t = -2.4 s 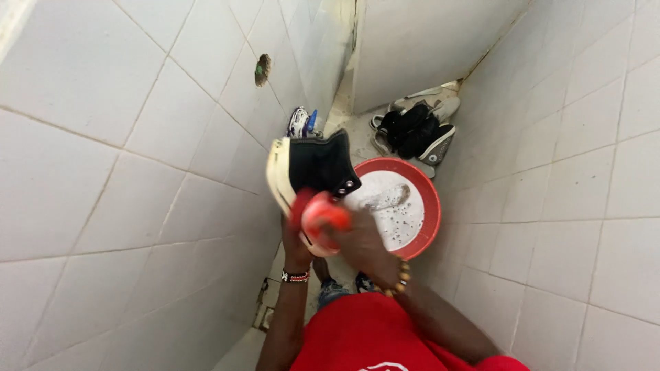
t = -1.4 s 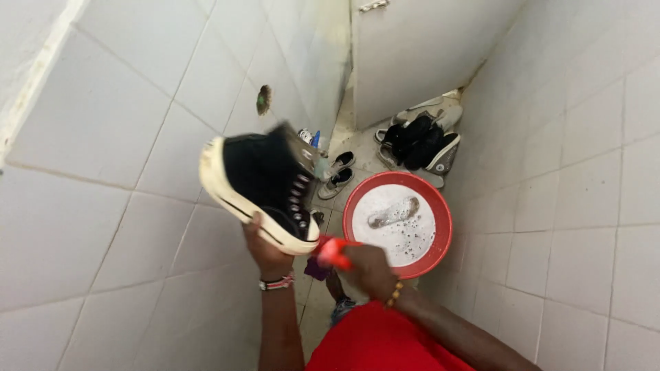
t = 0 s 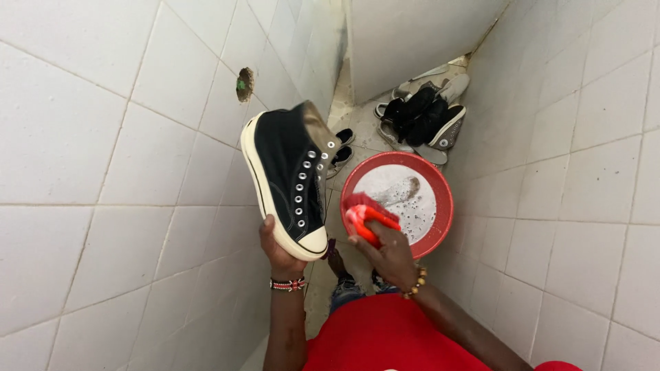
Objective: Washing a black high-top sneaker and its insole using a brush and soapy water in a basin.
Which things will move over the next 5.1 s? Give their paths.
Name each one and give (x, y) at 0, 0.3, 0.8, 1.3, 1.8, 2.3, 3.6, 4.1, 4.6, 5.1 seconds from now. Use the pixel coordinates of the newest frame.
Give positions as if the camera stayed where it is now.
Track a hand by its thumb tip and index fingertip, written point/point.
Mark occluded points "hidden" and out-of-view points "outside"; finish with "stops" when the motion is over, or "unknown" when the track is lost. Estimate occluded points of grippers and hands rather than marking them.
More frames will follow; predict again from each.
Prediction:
black high-top sneaker with cream sole: (289, 180) (299, 183) (268, 183) (270, 168) (285, 178) (299, 187) (355, 193) (364, 189) (353, 203) (346, 215)
red scrubbing brush: (368, 216) (336, 238) (370, 218) (359, 211) (390, 191) (360, 210) (430, 182) (425, 191) (375, 212) (375, 212)
left hand: (270, 217)/(288, 192) (275, 223)/(285, 207) (252, 222)/(268, 187) (263, 215)/(265, 189) (251, 213)/(284, 177) (273, 210)/(300, 186) (338, 203)/(351, 200) (360, 207)/(367, 205) (346, 211)/(359, 209) (340, 232)/(349, 228)
right hand: (351, 235)/(356, 225) (333, 250)/(328, 239) (357, 233)/(356, 224) (329, 269)/(338, 263) (367, 220)/(373, 214) (333, 245)/(342, 222) (424, 186)/(437, 178) (420, 198)/(424, 197) (407, 184)/(397, 188) (362, 208)/(354, 201)

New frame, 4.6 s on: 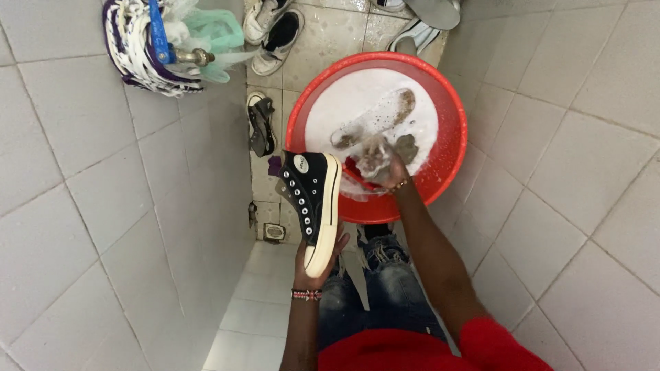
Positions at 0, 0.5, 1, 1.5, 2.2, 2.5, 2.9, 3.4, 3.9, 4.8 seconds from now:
black high-top sneaker with cream sole: (313, 208) (307, 214) (318, 247) (334, 230) (374, 178) (403, 185) (401, 185) (345, 220) (325, 229) (331, 220)
left hand: (306, 229)/(325, 214) (307, 242)/(317, 232) (313, 264)/(320, 247) (321, 255)/(319, 245) (318, 212)/(314, 203) (305, 165)/(299, 160) (313, 165)/(303, 171) (318, 234)/(335, 232) (319, 264)/(327, 253) (311, 268)/(324, 253)
right hand: (385, 140)/(372, 150) (332, 258)/(316, 241) (311, 192)/(307, 180) (363, 198)/(342, 192) (374, 199)/(407, 166) (417, 194)/(434, 181) (412, 193)/(432, 176) (344, 255)/(327, 228) (347, 210)/(340, 197) (321, 278)/(310, 245)

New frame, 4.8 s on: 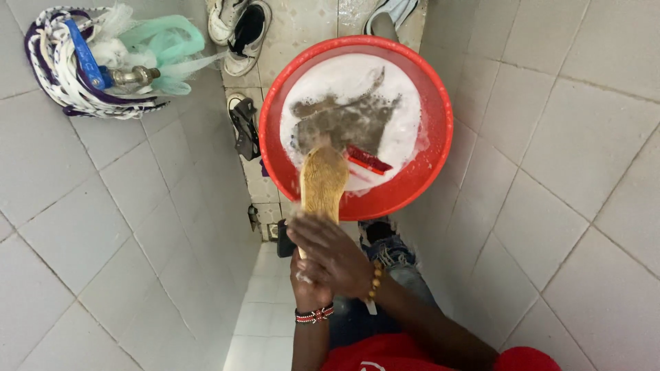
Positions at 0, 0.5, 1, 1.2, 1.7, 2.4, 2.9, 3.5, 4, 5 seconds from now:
black high-top sneaker with cream sole: (320, 196) (316, 215) (311, 215) (309, 213) (322, 221) (328, 251) (302, 254) (300, 243) (297, 242) (286, 243)
left hand: (294, 249)/(311, 233) (296, 266)/(306, 249) (316, 263)/(307, 246) (319, 257)/(309, 242) (320, 257)/(327, 264) (294, 271)/(293, 257) (266, 259)/(287, 239) (293, 264)/(304, 250) (303, 261)/(290, 247) (302, 264)/(278, 252)
right hand: (298, 270)/(288, 230) (335, 162)/(330, 154) (370, 166)/(358, 128) (324, 232)/(309, 214) (325, 198)/(327, 179) (371, 207)/(364, 214) (323, 295)/(313, 270) (319, 247)/(321, 220) (351, 216)/(347, 193) (334, 239)/(322, 227)

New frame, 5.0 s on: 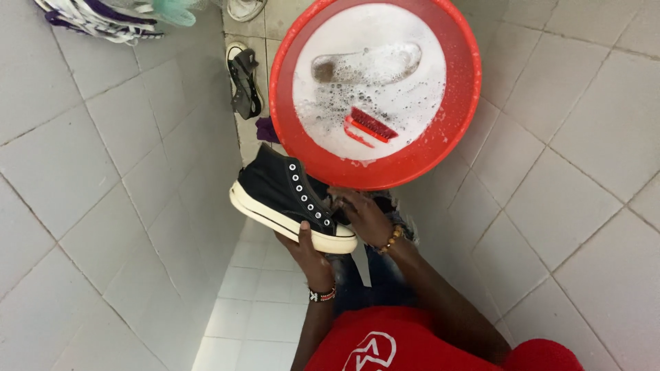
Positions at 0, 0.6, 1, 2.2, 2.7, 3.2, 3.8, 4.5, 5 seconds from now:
black high-top sneaker with cream sole: (292, 203) (293, 203) (293, 199) (312, 218) (308, 220) (309, 232) (275, 262) (257, 300) (253, 298)
left hand: (309, 226)/(283, 212) (314, 237)/(283, 224) (317, 234)/(273, 223) (292, 232)/(309, 220) (281, 234)/(301, 217) (285, 243)/(304, 232) (255, 272)/(275, 264) (231, 298)/(256, 284) (221, 303)/(248, 282)
right hand: (342, 204)/(331, 190) (340, 197)/(334, 205) (343, 194)/(341, 212) (333, 186)/(339, 173) (342, 188)/(352, 184) (344, 203)/(341, 189) (300, 246)/(305, 233) (279, 303)/(275, 296) (291, 257)/(278, 265)

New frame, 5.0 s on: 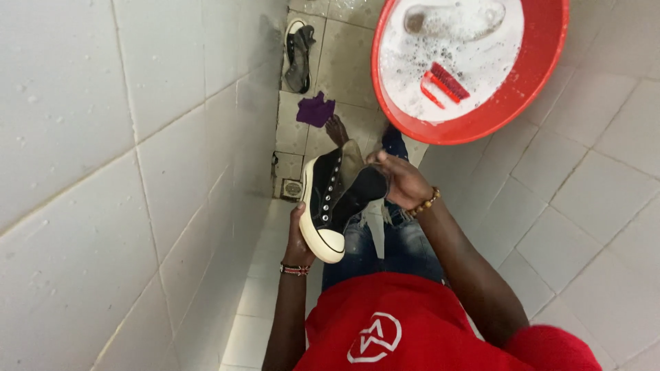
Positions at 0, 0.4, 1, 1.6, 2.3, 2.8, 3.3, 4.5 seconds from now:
black high-top sneaker with cream sole: (335, 201) (331, 203) (332, 198) (334, 197) (339, 194) (332, 187) (326, 193) (331, 204)
left hand: (300, 204)/(323, 194) (296, 203)/(321, 194) (312, 202)/(328, 196) (311, 199)/(327, 195) (322, 206)/(334, 207) (318, 198)/(330, 194) (306, 195)/(319, 189) (314, 209)/(329, 211)
right hand: (386, 152)/(371, 162) (356, 215)/(370, 220) (363, 178)/(373, 143) (364, 153)/(358, 140) (366, 155)/(369, 145) (344, 211)/(333, 198) (330, 215)/(320, 188) (351, 174)/(335, 160)

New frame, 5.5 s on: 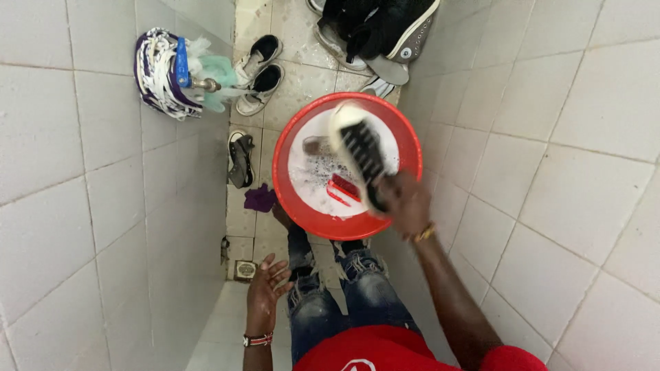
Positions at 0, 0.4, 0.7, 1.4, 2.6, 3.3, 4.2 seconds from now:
black high-top sneaker with cream sole: (361, 155) (433, 34) (396, 58) stops
red scrubbing brush: (343, 190) (343, 190) (343, 190) (343, 190) (343, 190) (343, 190) (339, 171)
grey-brown insole: (325, 145) (325, 145) (325, 145) (325, 145) (333, 159) (299, 211) (297, 212)
left hand: (262, 264)/(274, 255) (275, 272)/(273, 265) (280, 271)/(278, 264) (289, 265)/(288, 259) (296, 220)/(291, 213) (298, 236)/(302, 226) (294, 225)/(305, 216)
right hand: (381, 183)/(382, 182) (444, 45)/(459, 37) (380, 140)/(382, 143) (362, 162)/(364, 155) (346, 165)/(351, 163) (324, 205)/(325, 210) (345, 177)/(350, 174)

